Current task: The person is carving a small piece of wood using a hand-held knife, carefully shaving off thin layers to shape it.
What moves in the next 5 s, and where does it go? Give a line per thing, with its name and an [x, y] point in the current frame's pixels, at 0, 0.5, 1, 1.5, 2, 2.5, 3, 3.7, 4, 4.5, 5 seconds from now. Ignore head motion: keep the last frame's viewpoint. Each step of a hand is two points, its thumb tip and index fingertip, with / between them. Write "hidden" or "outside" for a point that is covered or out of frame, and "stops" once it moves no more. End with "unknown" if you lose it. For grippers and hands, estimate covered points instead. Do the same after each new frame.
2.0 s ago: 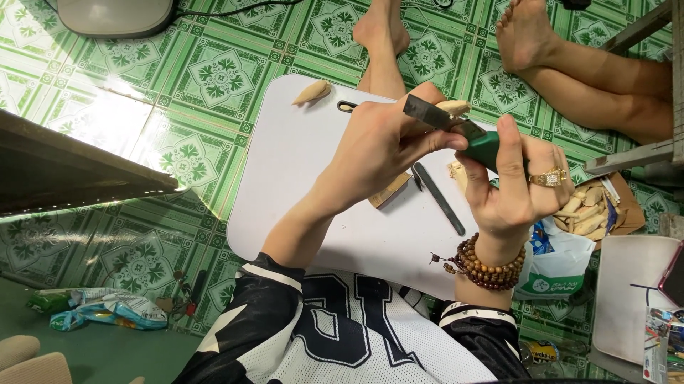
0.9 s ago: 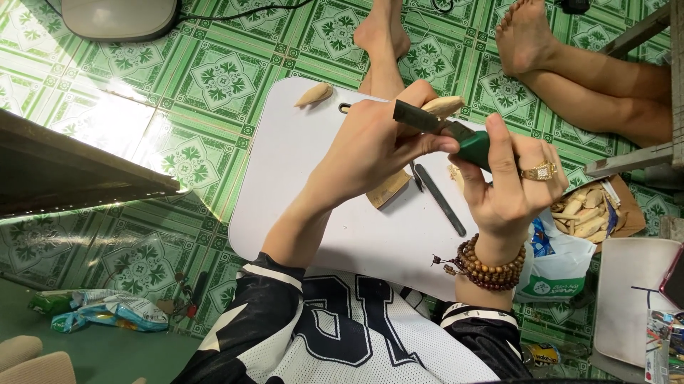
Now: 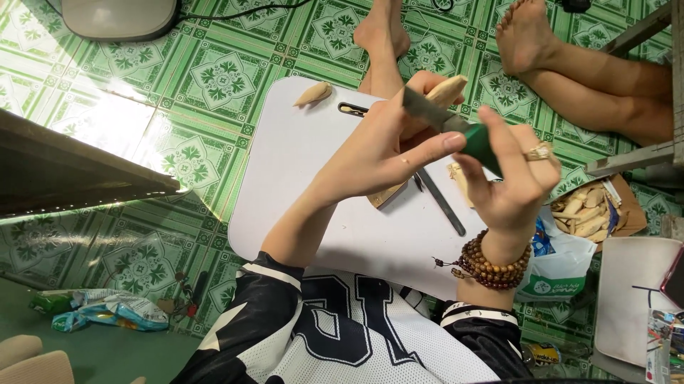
green-handled carving knife: [465, 130] [460, 134] [480, 128] [493, 133] [470, 140] [481, 132] [493, 128] [479, 138] [473, 137] [474, 134] [535, 127]
tapered pale piece of wood: [442, 94] [451, 98] [458, 100] [439, 117] [448, 110] [454, 103] [428, 102] [457, 104] [452, 105] [450, 104] [430, 105]
left hand: [460, 143]/[461, 97] [452, 141]/[465, 97] [468, 140]/[462, 98] [466, 154]/[452, 110] [463, 157]/[473, 107] [462, 144]/[465, 101] [463, 141]/[448, 112] [461, 146]/[472, 102] [458, 149]/[467, 108] [457, 139]/[461, 101] [453, 129]/[442, 115]
right hand: [452, 143]/[483, 108] [450, 146]/[481, 109] [469, 149]/[509, 109] [480, 150]/[512, 110] [464, 155]/[494, 116] [472, 149]/[512, 113] [478, 144]/[514, 109] [469, 150]/[503, 112] [464, 148]/[497, 115] [464, 144]/[501, 115] [515, 143]/[555, 110]

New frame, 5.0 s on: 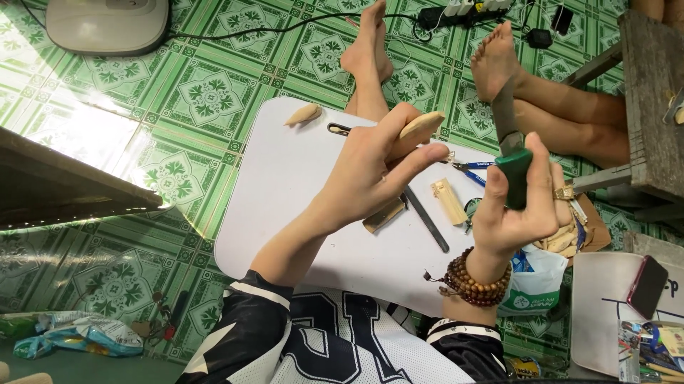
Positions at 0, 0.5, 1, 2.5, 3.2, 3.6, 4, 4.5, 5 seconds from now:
green-handled carving knife: [513, 149] [454, 163] [480, 161] [472, 161] [452, 169] [450, 170] [461, 163] [455, 164] [475, 158]
tapered pale piece of wood: [419, 128] [433, 125] [427, 142] [417, 136] [430, 139] [427, 139] [429, 137] [435, 137] [428, 138]
left hand: [440, 151]/[430, 137] [427, 158]/[451, 123] [443, 167]/[450, 127] [428, 154]/[436, 130] [443, 183]/[442, 138] [442, 182]/[431, 149] [446, 170]/[438, 153] [448, 177]/[452, 140] [460, 170]/[450, 139]
right hand: [495, 163]/[530, 134] [445, 173]/[475, 143] [465, 173]/[502, 141] [463, 174]/[492, 141] [446, 177]/[470, 147] [451, 181]/[473, 147] [453, 175]/[486, 144] [453, 176]/[478, 144] [465, 169]/[503, 140]

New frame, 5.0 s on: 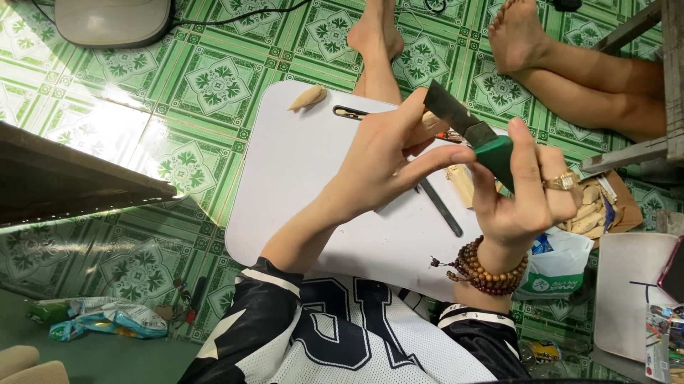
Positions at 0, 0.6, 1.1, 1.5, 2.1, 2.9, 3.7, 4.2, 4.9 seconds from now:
green-handled carving knife: [483, 139] [469, 139] [484, 133] [463, 149] [457, 146] [466, 136] [459, 151] [459, 146] [477, 148]
tapered pale piece of wood: [431, 118] [449, 113] [428, 109] [448, 117] [441, 115] [420, 121] [441, 121] [445, 120] [420, 110]
left hand: [466, 152]/[455, 118] [458, 152]/[465, 114] [458, 143]/[461, 103] [460, 148]/[464, 119] [455, 144]/[454, 120] [459, 141]/[436, 119] [446, 161]/[454, 129] [460, 147]/[456, 127] [462, 149]/[439, 124]
right hand: [472, 151]/[514, 117] [458, 153]/[495, 116] [468, 147]/[508, 113] [454, 169]/[484, 125] [455, 152]/[479, 121] [461, 150]/[496, 118] [450, 171]/[474, 128] [451, 164]/[484, 121] [464, 167]/[498, 122]

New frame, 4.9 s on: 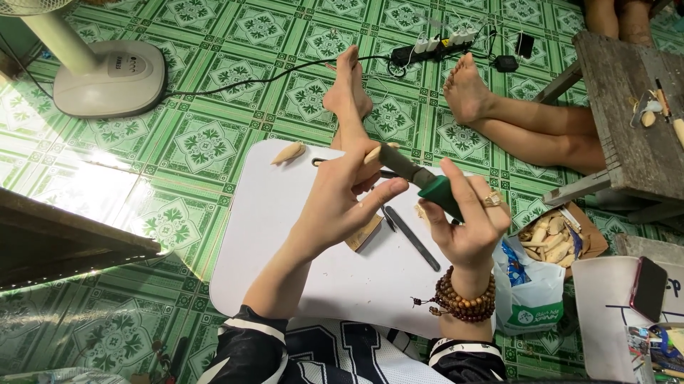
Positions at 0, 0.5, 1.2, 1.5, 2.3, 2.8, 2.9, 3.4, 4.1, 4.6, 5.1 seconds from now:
green-handled carving knife: [426, 181] [420, 183] [453, 166] [426, 175] [424, 173] [405, 181] [406, 179] [434, 174] [453, 176] [447, 177] [444, 176]
tapered pale piece of wood: [374, 155] [402, 160] [386, 158] [378, 160] [377, 148] [391, 153] [393, 151] [380, 159] [376, 153] [352, 149] [357, 152]
left hand: [410, 183]/[391, 165] [405, 184]/[417, 142] [403, 167]/[406, 160] [383, 158]/[399, 162] [375, 161]/[397, 145] [394, 182]/[400, 145] [395, 180]/[398, 145] [408, 182]/[398, 155] [378, 166]/[396, 139] [336, 144]/[363, 116] [344, 150]/[368, 118]
right hand: [417, 198]/[440, 160] [412, 201]/[437, 160] [437, 186]/[467, 145] [417, 196]/[439, 157] [415, 190]/[435, 155] [400, 197]/[418, 160] [399, 196]/[419, 158] [420, 192]/[455, 155] [442, 192]/[458, 159] [436, 193]/[454, 158] [433, 191]/[451, 158]

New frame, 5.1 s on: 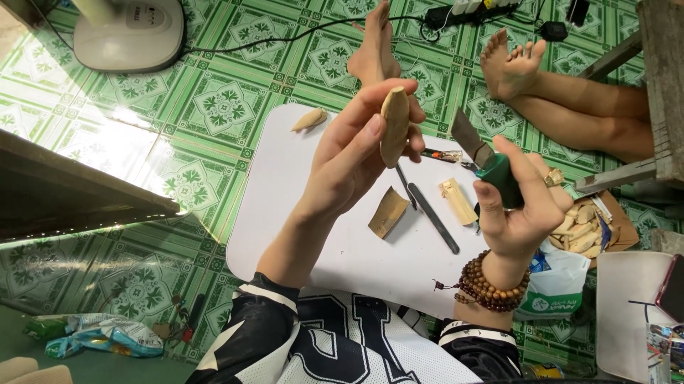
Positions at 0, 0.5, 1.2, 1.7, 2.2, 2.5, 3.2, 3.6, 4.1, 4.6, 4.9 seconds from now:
green-handled carving knife: [486, 159] [479, 162] [476, 161] [460, 165] [448, 169] [443, 169] [466, 164] [467, 164] [517, 150] [455, 176] [534, 161]
tapered pale piece of wood: [394, 126] [408, 125] [397, 130] [400, 139] [403, 122] [397, 119] [395, 138] [399, 131] [412, 160] [429, 150] [440, 166]
left hand: [381, 122]/[411, 87] [406, 144]/[420, 105] [422, 146]/[415, 100] [413, 149]/[435, 115] [382, 126]/[417, 109] [375, 121]/[410, 103] [378, 127]/[409, 125] [383, 129]/[413, 121] [400, 158]/[425, 161] [406, 149]/[430, 158] [427, 163]/[450, 166]
right hand: [473, 175]/[496, 140] [468, 178]/[489, 143] [465, 176]/[488, 142] [449, 180]/[472, 145] [436, 183]/[457, 149] [435, 184]/[453, 149] [455, 180]/[477, 145] [456, 177]/[478, 144] [504, 165]/[530, 126] [448, 188]/[469, 151] [525, 184]/[529, 146]

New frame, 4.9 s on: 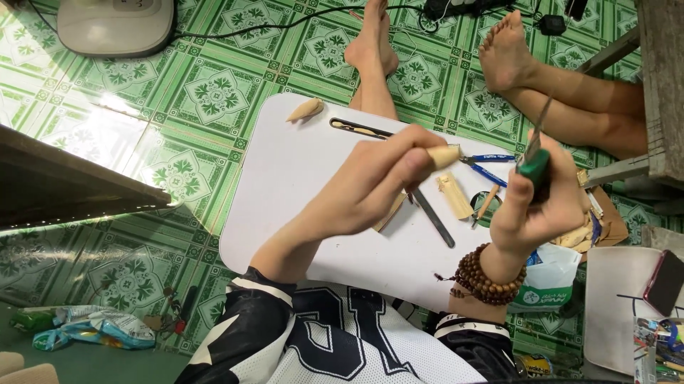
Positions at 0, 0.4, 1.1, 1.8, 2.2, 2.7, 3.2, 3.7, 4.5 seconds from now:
green-handled carving knife: [533, 153] [457, 164] [458, 174] [489, 164] [451, 176] [452, 171] [487, 155] [448, 163] [454, 163]
tapered pale piece of wood: [438, 158] [448, 134] [442, 144] [428, 148] [432, 144] [437, 142] [425, 134] [436, 136] [442, 134]
left hand: [424, 155]/[448, 158] [428, 159]/[457, 122] [444, 182]/[448, 130] [430, 162]/[442, 134] [437, 191]/[445, 137] [448, 183]/[444, 128] [454, 184]/[434, 120] [445, 175]/[441, 122] [453, 176]/[446, 118]
right hand: [524, 176]/[528, 137] [449, 177]/[478, 144] [451, 186]/[476, 150] [477, 180]/[504, 144] [444, 190]/[466, 150] [442, 183]/[470, 149] [469, 172]/[499, 139] [438, 179]/[465, 145] [445, 179]/[471, 143]

